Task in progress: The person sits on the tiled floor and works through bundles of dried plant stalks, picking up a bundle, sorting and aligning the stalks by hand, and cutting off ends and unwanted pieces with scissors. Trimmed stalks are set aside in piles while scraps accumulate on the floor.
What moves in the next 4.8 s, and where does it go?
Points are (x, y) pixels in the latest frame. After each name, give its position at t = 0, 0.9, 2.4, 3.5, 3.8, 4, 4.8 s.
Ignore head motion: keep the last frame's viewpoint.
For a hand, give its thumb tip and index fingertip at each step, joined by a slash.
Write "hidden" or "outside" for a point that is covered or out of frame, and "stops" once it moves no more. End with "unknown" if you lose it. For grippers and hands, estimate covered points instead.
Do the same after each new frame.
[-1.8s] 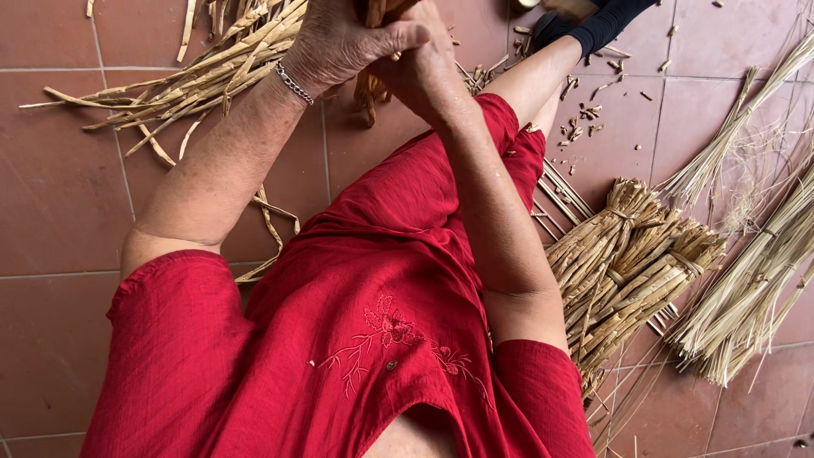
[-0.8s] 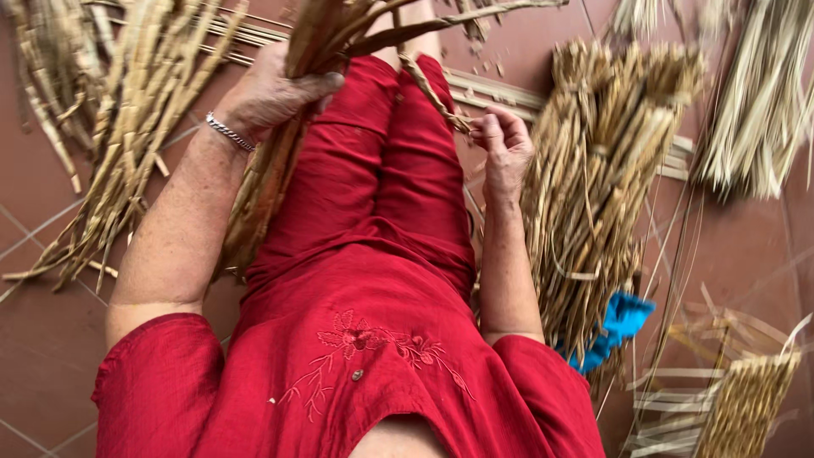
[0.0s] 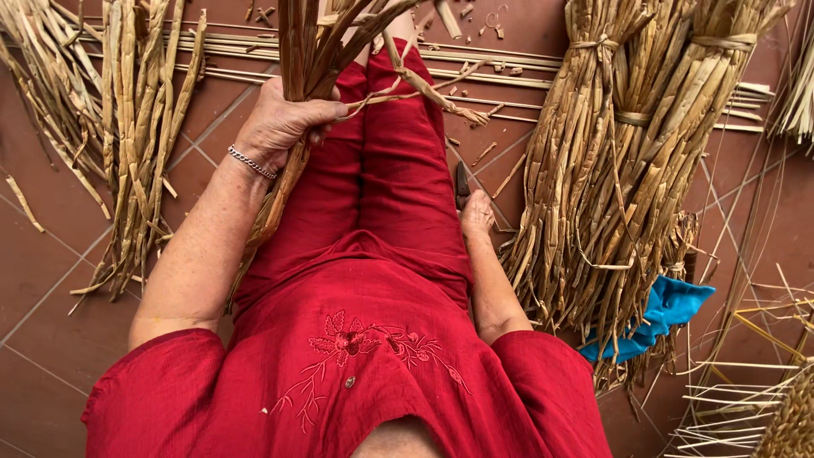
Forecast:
bundle of dried tan stalks: (305, 102) (307, 120) (303, 134) (322, 147) (324, 147) (323, 141) (333, 140)
dark metal scissors: (462, 188) (477, 159) (474, 161) (555, 125) (550, 136) (554, 132) (481, 163)
left hand: (342, 108)/(336, 98) (341, 138)/(340, 121) (328, 160)/(340, 125) (346, 184)/(366, 150) (346, 187)/(369, 155) (350, 171)/(370, 135) (359, 171)/(370, 139)
right hand: (452, 202)/(473, 185) (468, 177)/(465, 134) (486, 171)/(456, 141) (537, 137)/(554, 94) (533, 135)/(549, 100) (554, 142)/(531, 123) (453, 167)/(481, 120)

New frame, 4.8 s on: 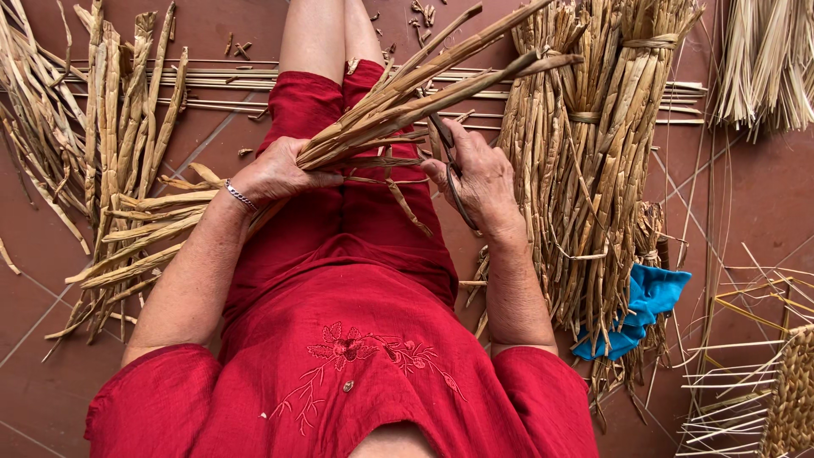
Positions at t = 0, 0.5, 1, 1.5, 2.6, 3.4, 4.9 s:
bundle of dried tan stalks: (312, 155) (311, 153) (268, 131) (187, 81) (391, 168) (391, 163) (295, 138)
dark metal scissors: (449, 159) (492, 150) (463, 196) hidden hidden hidden hidden
left hand: (338, 183)/(347, 154) (342, 186)/(343, 153) (294, 149)/(295, 116) (207, 51)/(187, 30) (342, 156)/(360, 124) (377, 147)/(374, 151) (209, 126)/(219, 68)
right hand: (425, 166)/(446, 123) (484, 158)/(477, 135) (444, 193)/(462, 183) (429, 187)/(434, 178) (546, 153)/(530, 168) (435, 207)/(462, 165) (331, 152)/(328, 137)

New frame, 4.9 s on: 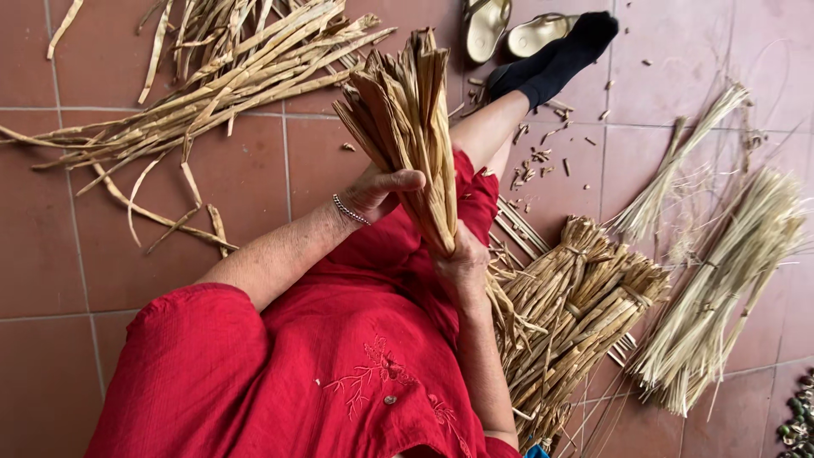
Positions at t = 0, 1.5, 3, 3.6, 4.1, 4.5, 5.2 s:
bundle of dried tan stalks: (435, 216) (354, 66) (379, 235) (390, 240) stops
dark metal scissors: hidden hidden hidden (452, 302) (492, 282) stops
left hand: (419, 180)/(440, 149) (352, 59)/(365, 11) (409, 244)/(427, 227) (421, 256)/(441, 225) (412, 254)/(435, 232) (414, 258)/(437, 238) (417, 260)/(441, 240)
right hand: (433, 235)/(441, 226) (502, 224)/(528, 209) (425, 297)/(438, 299) (443, 288)/(462, 295) (458, 296)/(504, 268) (461, 286)/(508, 264) (460, 295)/(498, 264)

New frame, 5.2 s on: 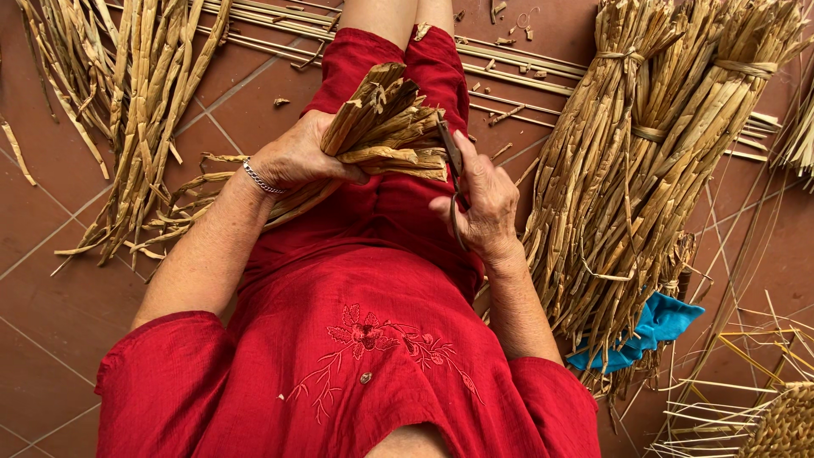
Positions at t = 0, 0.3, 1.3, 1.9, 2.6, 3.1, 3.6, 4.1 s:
dark metal scissors: (455, 169) (460, 169) (457, 177) (461, 174) (509, 172) (448, 187) (448, 190) (443, 186)
left hand: (365, 183)/(386, 139) (375, 187)/(394, 146) (368, 184)/(386, 147) (371, 184)/(389, 145) (360, 178)/(377, 140) (359, 193)/(376, 152) (362, 172)/(369, 135) (362, 171)/(371, 131)
right hand: (426, 202)/(463, 133) (435, 201)/(466, 131) (436, 209)/(456, 149) (432, 205)/(461, 135) (494, 177)/(484, 143) (421, 201)/(452, 155) (437, 204)/(423, 183) (420, 208)/(438, 153)

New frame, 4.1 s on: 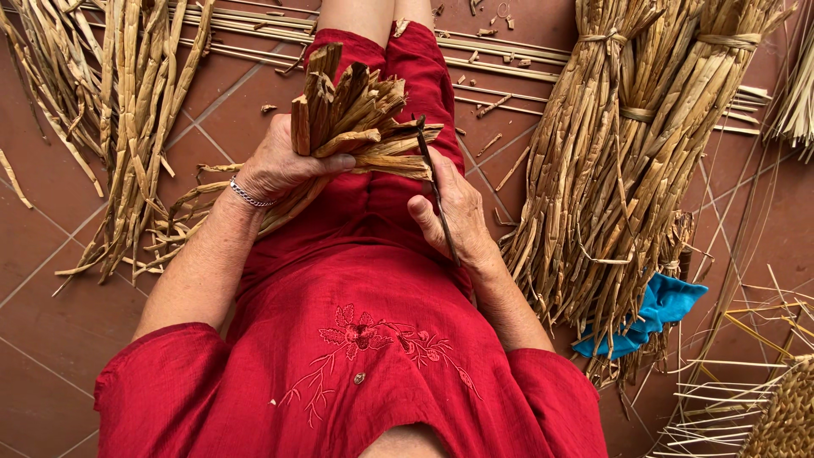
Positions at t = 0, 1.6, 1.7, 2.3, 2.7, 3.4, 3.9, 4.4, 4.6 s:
bundle of dried tan stalks: (312, 181) (308, 189) (307, 189) (96, 218) (75, 297) (236, 150) (249, 115) stops
dark metal scissors: (431, 176) (454, 162) (508, 155) (490, 138) (412, 88) (420, 79) stops
bundle of dried tan stalks: (140, 127) (140, 127) (140, 127) (140, 127) (140, 127) (140, 127) (140, 127) (10, 78) outside
left hand: (350, 167)/(356, 126) (355, 181)/(368, 143) (352, 181)/(364, 141) (121, 180)/(79, 126) (94, 214)/(56, 206) (315, 57)/(245, 17) unknown
right hand: (409, 199)/(425, 143) (466, 174)/(440, 162) (539, 160)/(488, 146) (485, 129)/(464, 122) (396, 86)/(385, 79) (413, 85)/(400, 80) (415, 82)/(397, 76) stops

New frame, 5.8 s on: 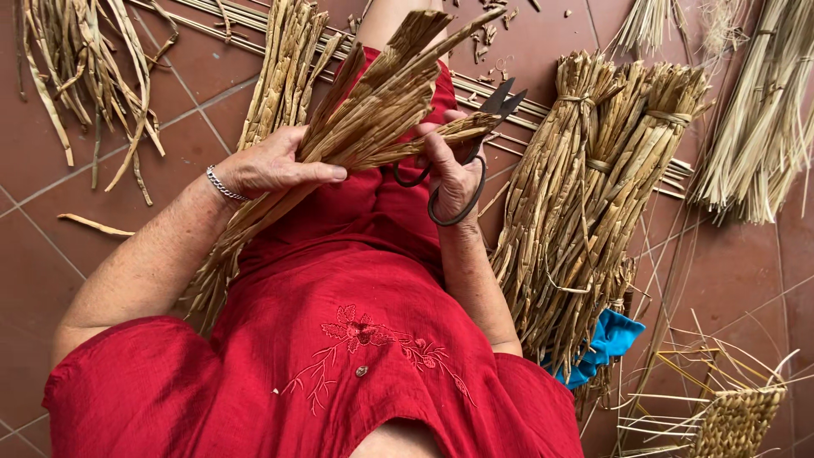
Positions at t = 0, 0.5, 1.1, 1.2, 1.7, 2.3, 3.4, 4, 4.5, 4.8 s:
dark metal scissors: (476, 134) (463, 132) (465, 124) (464, 124) (474, 134) (475, 121) (475, 120) (467, 124) (466, 142) (446, 153)
bundle of dried tan stalks: (312, 165) (335, 171) (331, 179) (330, 179) (333, 185) (346, 198) (360, 196) (365, 182) (325, 161) (323, 159)
left hand: (341, 176)/(353, 152) (365, 183)/(378, 138) (366, 159)/(374, 139) (370, 154)/(377, 138) (356, 159)/(370, 151) (346, 190)/(372, 177) (423, 130)/(419, 103) (404, 199)/(398, 94) (374, 164)/(381, 131) (371, 150)/(379, 132)
right hand: (436, 138)/(447, 114) (415, 150)/(426, 125) (412, 142)/(417, 119) (409, 145)/(416, 122) (428, 149)/(428, 133) (433, 157)/(432, 116) (421, 158)/(418, 133) (416, 156)/(417, 128) (473, 162)/(446, 116) (449, 173)/(430, 134)

